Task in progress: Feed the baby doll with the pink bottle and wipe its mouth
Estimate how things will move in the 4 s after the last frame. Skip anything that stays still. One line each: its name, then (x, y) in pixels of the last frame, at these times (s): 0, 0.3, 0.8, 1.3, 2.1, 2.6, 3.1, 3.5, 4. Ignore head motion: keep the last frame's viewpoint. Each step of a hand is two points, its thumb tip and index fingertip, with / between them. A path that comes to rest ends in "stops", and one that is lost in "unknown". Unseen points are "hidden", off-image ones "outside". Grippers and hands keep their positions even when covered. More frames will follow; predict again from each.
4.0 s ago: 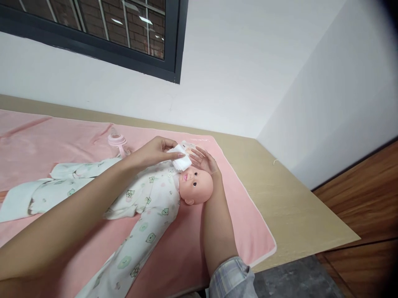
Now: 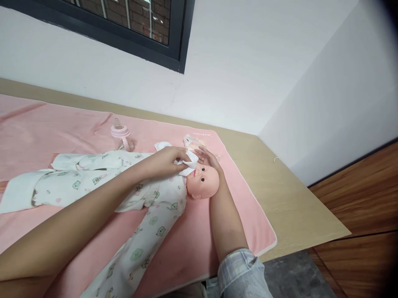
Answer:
white folded wipe: (189, 162) (190, 168) (187, 168) (189, 164) (194, 156) (197, 164) (196, 160) (185, 152) (173, 143)
left hand: (188, 166)/(190, 172) (187, 174)/(189, 177) (190, 173)/(188, 175) (190, 168)/(190, 170) (186, 163)/(195, 166) (185, 167)/(197, 172) (187, 164)/(197, 168) (178, 152)/(184, 154) (169, 140)/(174, 137)
right hand: (204, 149)/(200, 147) (203, 148)/(201, 147) (203, 149)/(200, 147) (203, 149)/(200, 148) (203, 149)/(200, 148) (203, 150)/(200, 148) (203, 149)/(199, 147) (212, 140)/(206, 141) (182, 151)/(174, 150)

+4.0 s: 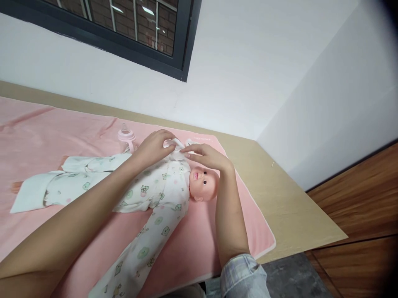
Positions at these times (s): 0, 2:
white folded wipe: (176, 147) (202, 146)
left hand: (175, 144)/(178, 142) (135, 143)/(127, 138)
right hand: (187, 155)/(179, 154) (213, 164)/(221, 154)

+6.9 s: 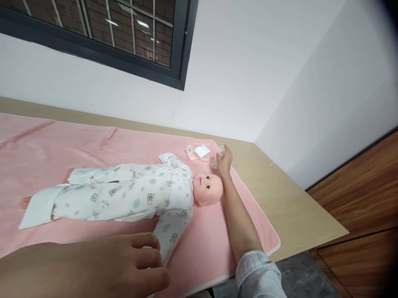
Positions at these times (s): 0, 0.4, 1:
pink baby bottle: (218, 159) (218, 159) (222, 151)
clear bottle cap: (223, 150) (224, 151) (231, 143)
right hand: (219, 154)/(224, 145) (219, 155)/(226, 146) (223, 146)/(234, 138)

